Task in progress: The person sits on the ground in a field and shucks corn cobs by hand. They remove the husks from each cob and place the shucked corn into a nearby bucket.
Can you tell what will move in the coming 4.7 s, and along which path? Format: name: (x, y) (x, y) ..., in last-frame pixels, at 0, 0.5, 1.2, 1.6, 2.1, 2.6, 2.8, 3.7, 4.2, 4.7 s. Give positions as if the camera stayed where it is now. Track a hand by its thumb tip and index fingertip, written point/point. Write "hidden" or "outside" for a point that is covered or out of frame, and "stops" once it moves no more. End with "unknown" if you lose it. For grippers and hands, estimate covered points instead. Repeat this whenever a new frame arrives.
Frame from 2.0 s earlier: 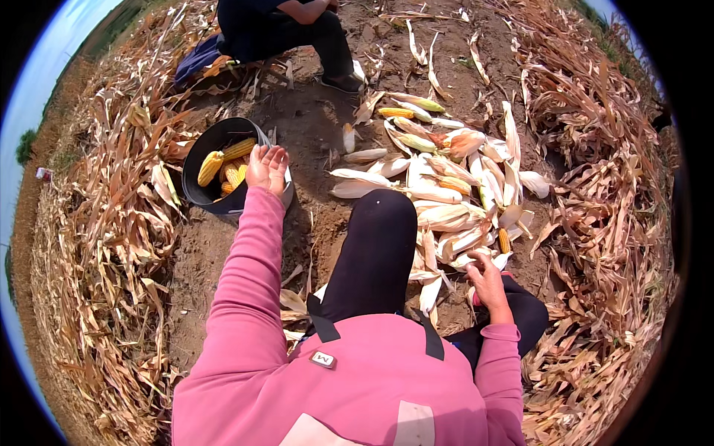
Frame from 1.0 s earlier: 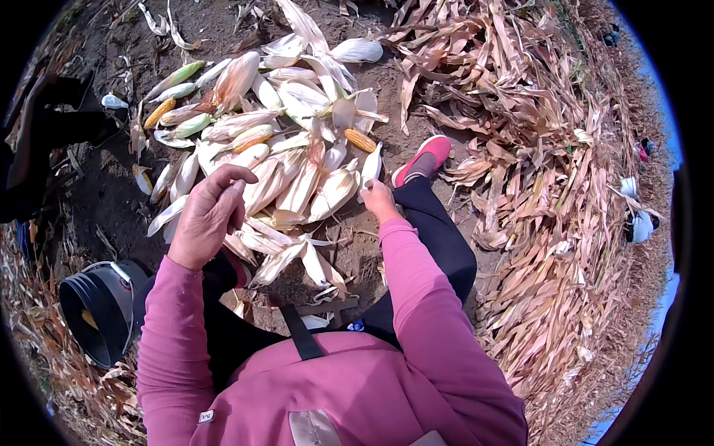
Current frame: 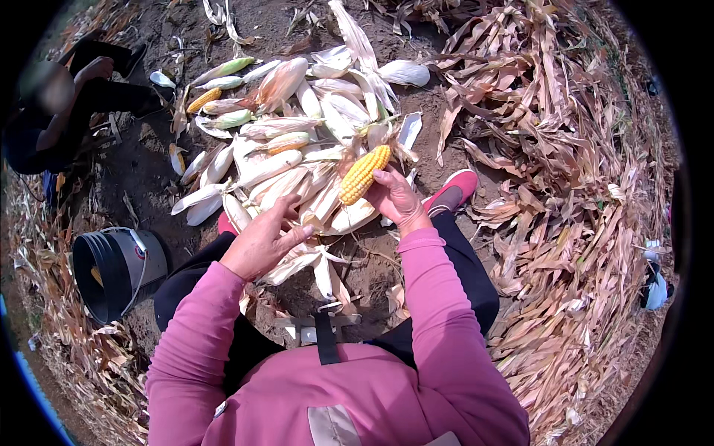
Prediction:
shucked yellow corn cob: (364, 174) (327, 278) (310, 365) (303, 319) (158, 285) hidden hidden hidden hidden hidden
left hand: (311, 230)/(300, 200) (319, 282)/(323, 269) (288, 347)/(318, 333) (278, 346)/(313, 324) (150, 285)/(188, 279) (132, 279)/(139, 272) (151, 279)/(161, 282) (174, 246)/(192, 240) (237, 224)/(238, 227) (259, 220)/(249, 204)
right hand: (376, 170)/(363, 156) (375, 239)/(353, 230) (352, 323)/(330, 319) (324, 295)/(322, 285) (358, 279)/(362, 270) (357, 280)/(360, 271) (362, 283)/(364, 275) (343, 290)/(345, 280) (320, 294)/(323, 283) (309, 292)/(311, 280)

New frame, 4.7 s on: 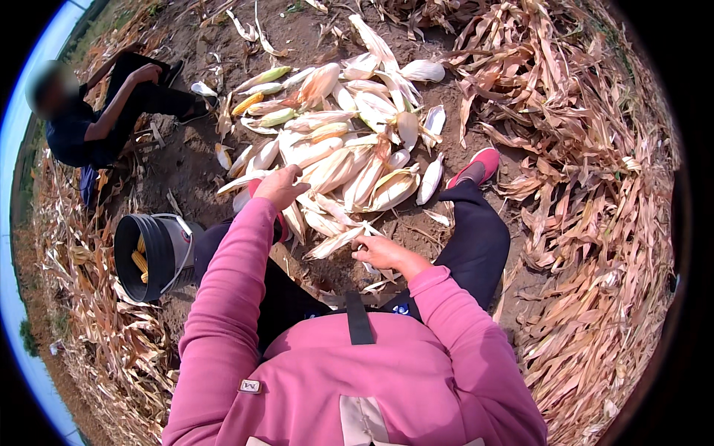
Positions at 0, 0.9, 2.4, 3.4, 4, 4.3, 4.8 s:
large ear of corn in pale husk: (327, 171) (327, 171) (276, 96) (305, 113) (311, 118) (324, 130) (303, 106)
left hand: (309, 187)/(299, 176) (327, 178)/(319, 179) (276, 102)/(275, 98) (289, 85)/(290, 84) (289, 86)/(301, 89) (315, 99)/(336, 106) (267, 84)/(293, 80)
right hand: (354, 256)/(355, 248) (359, 267)/(357, 258) (346, 206)/(348, 185) (337, 162)/(334, 180) (328, 172)/(340, 170) (315, 192)/(346, 185) (335, 162)/(322, 160)

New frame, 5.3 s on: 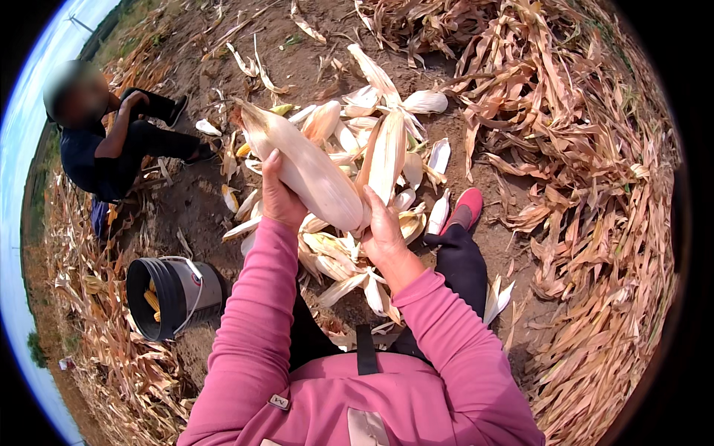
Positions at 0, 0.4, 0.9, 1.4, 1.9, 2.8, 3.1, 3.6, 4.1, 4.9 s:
large ear of corn in pale husk: (307, 167) (311, 157) (276, 164) (308, 163) (331, 155) (386, 150) (353, 157) (343, 156) (338, 147) (367, 133)
left hand: (270, 150)/(295, 135) (278, 152)/(312, 138) (263, 153)/(291, 146) (291, 152)/(320, 149) (293, 145)/(320, 140) (367, 163)/(348, 152) (358, 153)/(352, 144) (328, 139)/(342, 136) (301, 134)/(331, 125) (329, 138)/(357, 127)
right hand: (367, 188)/(359, 187) (382, 178)/(389, 163) (384, 215)/(334, 211) (327, 227)/(327, 212) (329, 215)/(339, 188) (372, 203)/(387, 183) (358, 223)/(384, 184) (368, 218)/(375, 206) (367, 209)/(392, 174) (430, 188)/(395, 191)

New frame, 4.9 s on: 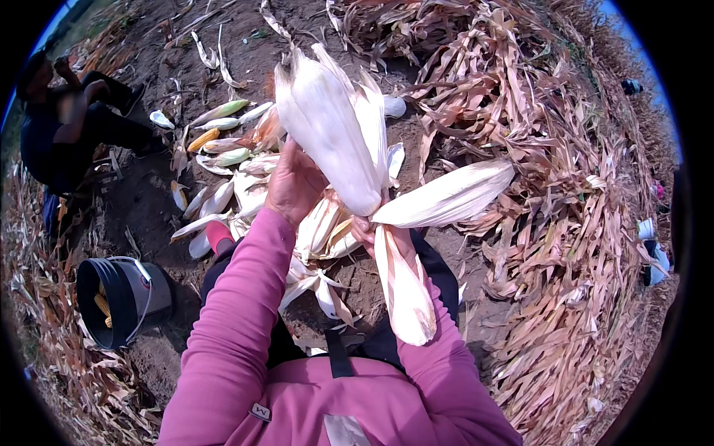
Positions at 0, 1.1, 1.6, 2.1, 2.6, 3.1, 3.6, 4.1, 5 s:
large ear of corn in pale husk: (329, 134) (308, 165) (309, 155) (255, 152) (265, 217) (309, 246) (323, 248) (299, 246) (293, 267)
pale corn husk with stem stub: hidden hidden hidden (404, 252) (419, 244) (403, 260) (405, 252) (418, 266) (414, 270)
left hand: (290, 136)/(319, 127) (288, 136)/(303, 133) (303, 128)/(311, 121) (237, 123)/(252, 121) (265, 179)/(277, 175) (318, 221)/(319, 216) (313, 214)/(329, 220) (308, 247)/(290, 239) (375, 219)/(373, 214)
right hand: (390, 192)/(353, 195) (341, 223)/(344, 213) (361, 213)/(350, 209) (406, 258)/(391, 255) (418, 244)/(426, 229) (422, 235)/(420, 239) (418, 242)/(423, 235) (437, 244)/(432, 240) (430, 244)/(419, 241)

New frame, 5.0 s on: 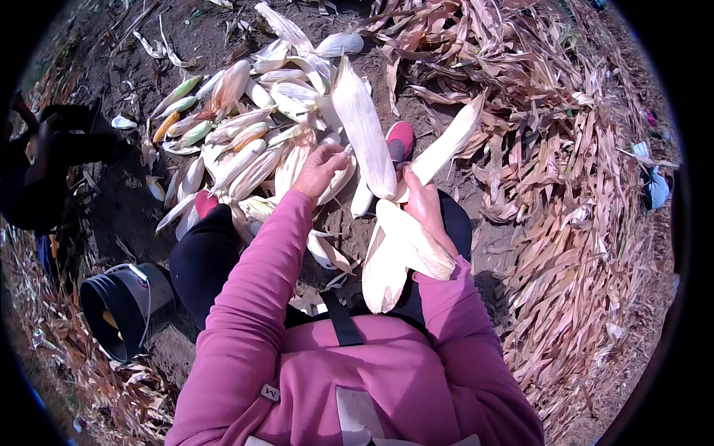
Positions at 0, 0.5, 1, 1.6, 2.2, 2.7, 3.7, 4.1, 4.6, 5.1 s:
pale corn husk with stem stub: (397, 201) (356, 206) (388, 217) (338, 201) (341, 187) (349, 202) (344, 211) (344, 213) (357, 201) (339, 200)
bunch of broad pale husk leaves: hidden hidden hidden hidden hidden hidden (362, 113) (363, 105) (425, 101) (402, 97)
left hand: (344, 154)/(342, 151) (312, 139)/(324, 162) (393, 229)/(403, 223) (292, 127)/(316, 144) (352, 163)/(326, 140) (358, 205)/(366, 187) (354, 210)/(366, 215) (357, 212)/(363, 215) (368, 178)/(378, 179) (343, 170)/(359, 185)
right hand: (409, 169)/(396, 169) (385, 155)/(365, 156) (400, 131)/(384, 144) (380, 143)/(352, 146) (333, 149)/(332, 135) (356, 153)/(353, 147) (347, 157)/(334, 161) (352, 148)/(343, 159) (397, 115)/(390, 123) (362, 136)/(355, 126)

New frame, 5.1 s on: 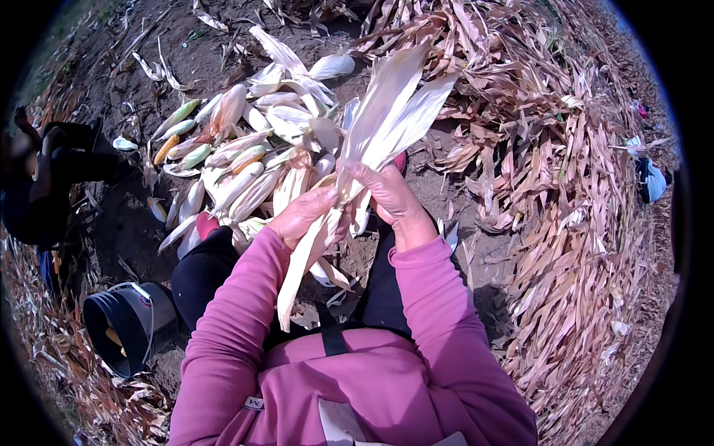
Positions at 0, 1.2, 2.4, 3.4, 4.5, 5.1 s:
pale corn husk with stem stub: (332, 217) (332, 209) (326, 225) (340, 251) (331, 282) (305, 263)
bunch of broad pale husk leaves: (388, 117) (421, 143) (415, 190) (397, 134) (520, 242) (430, 250)
left hand: (336, 189)/(352, 202) (346, 203)/(335, 180) (338, 206)/(348, 203) (355, 254)/(364, 246) (345, 291)/(353, 282) (327, 238)/(321, 233)
right hand: (352, 156)/(346, 147) (363, 174)/(356, 178) (354, 184)/(350, 199) (377, 176)/(362, 195) (500, 266)/(494, 271) (430, 281)/(445, 267)

